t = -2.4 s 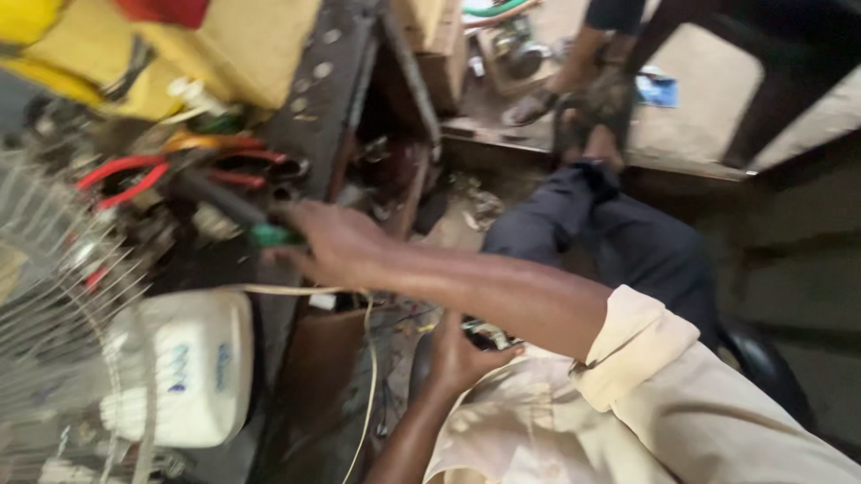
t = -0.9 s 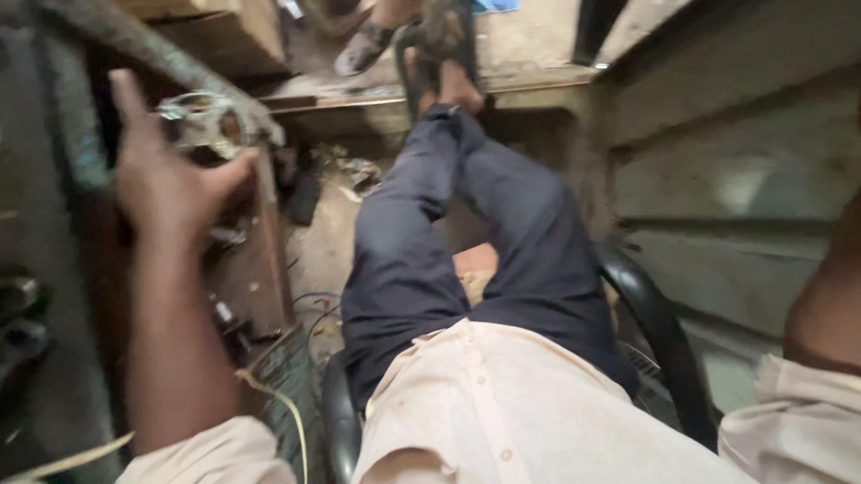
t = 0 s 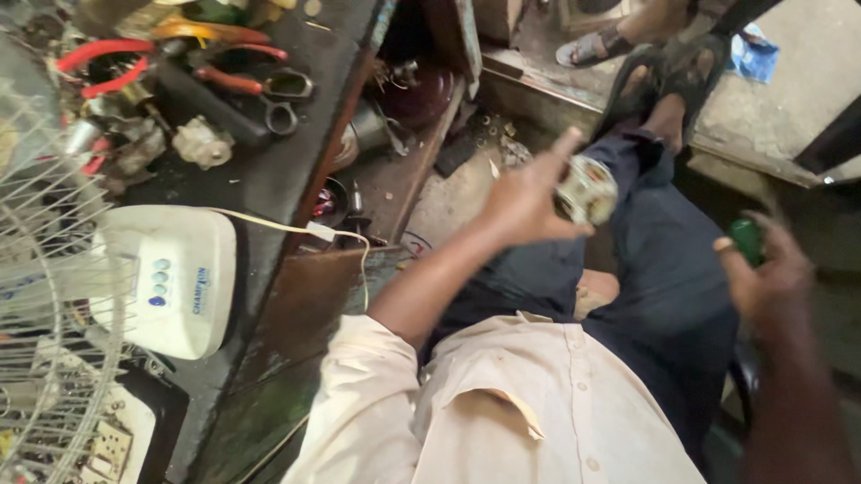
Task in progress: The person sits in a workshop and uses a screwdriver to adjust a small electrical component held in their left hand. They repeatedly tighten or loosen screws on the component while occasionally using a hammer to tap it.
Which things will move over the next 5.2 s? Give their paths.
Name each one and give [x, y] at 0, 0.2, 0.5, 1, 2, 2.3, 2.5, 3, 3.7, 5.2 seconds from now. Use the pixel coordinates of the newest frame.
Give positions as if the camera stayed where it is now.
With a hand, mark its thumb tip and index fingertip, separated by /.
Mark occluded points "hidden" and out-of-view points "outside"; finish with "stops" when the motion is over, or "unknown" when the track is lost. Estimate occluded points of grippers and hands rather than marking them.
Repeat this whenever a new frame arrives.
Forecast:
small round metal fan motor: [585, 191] [618, 240] [620, 260] [611, 247] [623, 255] [639, 252] [642, 257] [637, 257] [605, 249] [597, 249]
green-handled screwdriver: [747, 242] [735, 250] [742, 252] outside [709, 337] [655, 277] [649, 281] [635, 277] [636, 274] [611, 299]
left hand: [581, 232]/[567, 121] [614, 281]/[613, 169] [613, 302]/[623, 197] [610, 289]/[605, 183] [620, 302]/[624, 193] [628, 296]/[647, 190] [621, 301]/[647, 195] [618, 298]/[650, 201] [579, 238]/[591, 226] [578, 255]/[592, 216]
right hand: [722, 246]/[745, 226] [706, 245]/[721, 231] [717, 257]/[730, 233] outside [673, 330]/[687, 318] [640, 289]/[670, 251] [645, 287]/[657, 251] [641, 276]/[642, 254] [636, 262]/[639, 247] [602, 288]/[606, 267]

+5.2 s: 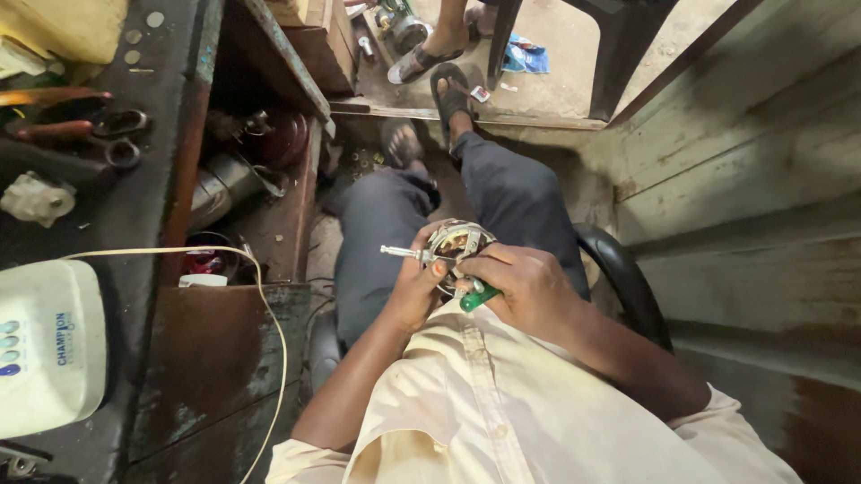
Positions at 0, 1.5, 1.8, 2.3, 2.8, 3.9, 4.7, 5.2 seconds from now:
small round metal fan motor: [460, 253] [478, 208] [482, 209] [484, 206] [485, 198] [465, 210] [480, 225] [488, 220]
green-handled screwdriver: [478, 296] [535, 199] [529, 191] [553, 201] [734, 338] [723, 261] [557, 223] [573, 223]
left hand: [440, 265]/[451, 223] [456, 204]/[464, 188] [459, 201]/[468, 185] [459, 193]/[470, 189] [461, 189]/[469, 184] [432, 193]/[460, 190] [454, 209]/[474, 206] [461, 203]/[477, 199]
right hand: [468, 289]/[464, 268] [514, 210]/[521, 175] [516, 188]/[523, 177] [548, 200]/[555, 186] [714, 329]/[732, 344] [694, 262]/[708, 261] [545, 225]/[550, 216] [550, 217]/[556, 209]

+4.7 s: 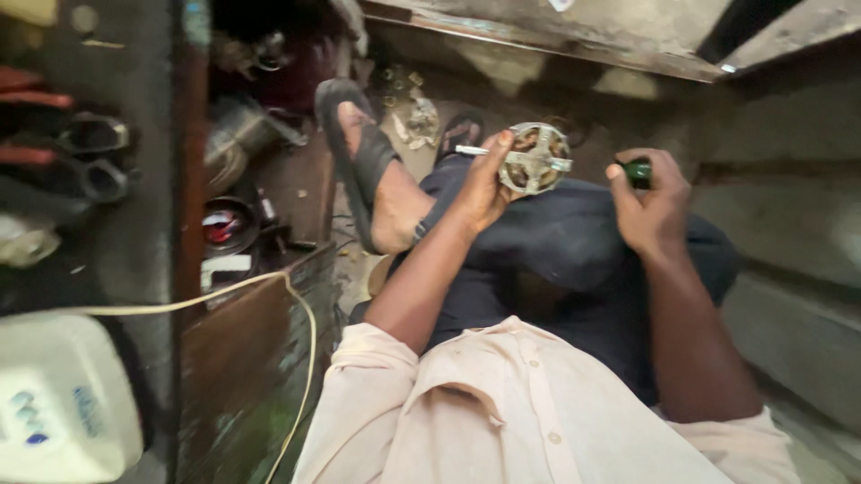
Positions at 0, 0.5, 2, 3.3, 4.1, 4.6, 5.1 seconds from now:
small round metal fan motor: [534, 159] [544, 154] [499, 156] [516, 139] [531, 145] [549, 151] [537, 132]
green-handled screwdriver: [635, 172] [655, 175] hidden [690, 134] [654, 159] [659, 179] [657, 144]
left hand: [507, 135]/[530, 134] [517, 129]/[535, 125] [467, 122]/[486, 107] [491, 109]/[520, 113] [507, 113]/[533, 116] [526, 118]/[549, 126] [511, 102]/[540, 107]
right hand: [618, 172]/[628, 162] [627, 162]/[638, 154] [593, 179]/[555, 145] [675, 124]/[675, 125] [634, 152]/[647, 141] [636, 175]/[649, 165] [638, 143]/[653, 130]

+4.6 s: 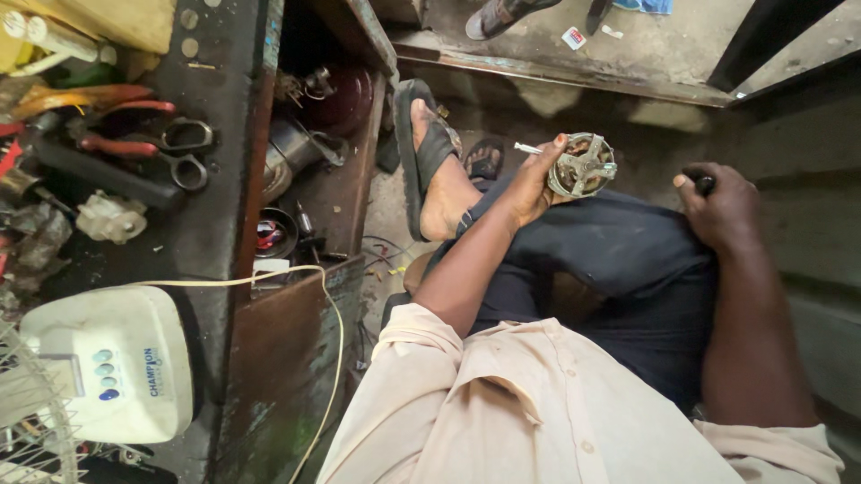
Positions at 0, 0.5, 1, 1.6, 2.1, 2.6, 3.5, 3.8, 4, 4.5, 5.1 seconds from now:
small round metal fan motor: [583, 165] [569, 149] [559, 152] stops
green-handled screwdriver: [702, 184] [694, 151] [682, 152] [684, 152] [685, 153] [684, 155] [684, 154] [690, 161] [664, 204] [665, 186] [660, 167]
left hand: [557, 137]/[580, 143] [541, 125]/[570, 127] [532, 126]/[559, 129] [534, 129]/[560, 132] [536, 128]/[562, 132] [537, 128]/[561, 131] [538, 128]/[561, 130] [536, 127]/[564, 128] [533, 128]/[565, 130] [536, 128]/[562, 131] [538, 124]/[569, 130]
right hand: [676, 182]/[690, 172] [673, 151]/[689, 138] [663, 151]/[677, 140] [664, 152]/[678, 139] [665, 151]/[680, 138] [665, 153]/[679, 141] [666, 155]/[681, 139] [672, 160]/[700, 125] [635, 200]/[681, 159] [651, 187]/[697, 149] [657, 165]/[694, 131]

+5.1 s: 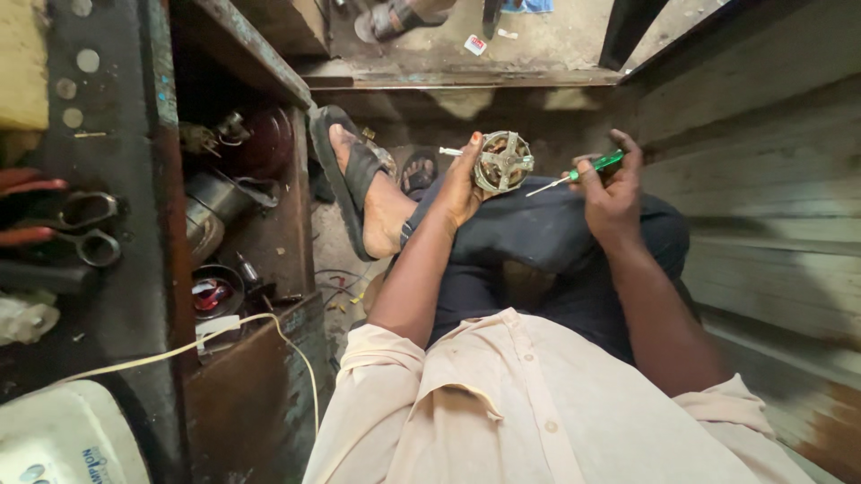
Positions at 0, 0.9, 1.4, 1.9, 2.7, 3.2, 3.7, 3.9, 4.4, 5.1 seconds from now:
left hand: [474, 135]/[503, 138] [485, 137]/[500, 140] [490, 138]/[498, 140] [489, 139]/[500, 141] [487, 134]/[495, 135] [490, 134]/[492, 134] [496, 133]/[498, 132] [495, 132]/[497, 131] [499, 134]/[499, 133] [503, 135]/[502, 135]
right hand: [586, 166]/[614, 133] [595, 162]/[627, 137] [586, 167]/[612, 149] [584, 168]/[608, 151] [576, 167]/[606, 140] [578, 171]/[604, 142] [574, 167]/[612, 140] [577, 166]/[609, 140] [580, 168]/[607, 141] [590, 162]/[616, 142]

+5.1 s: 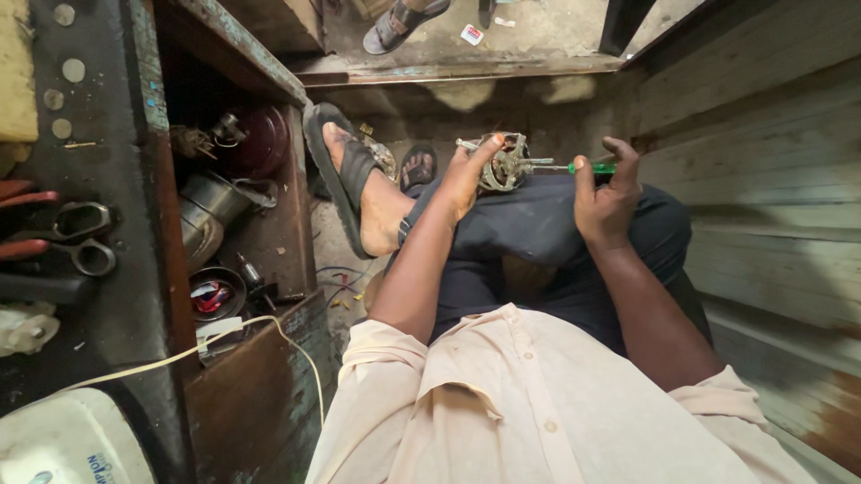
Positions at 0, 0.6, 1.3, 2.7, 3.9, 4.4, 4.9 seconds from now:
left hand: [495, 137]/[495, 136] [493, 135]/[493, 132] [495, 130]/[497, 132] [497, 136]/[494, 133] [497, 138]/[492, 135] [506, 145]/[501, 144] [510, 152]/[502, 150]
right hand: [582, 161]/[607, 140] [577, 156]/[601, 136] [583, 160]/[605, 132] [577, 163]/[599, 136] [576, 158]/[596, 139] [585, 170]/[603, 155] [585, 177]/[605, 163]

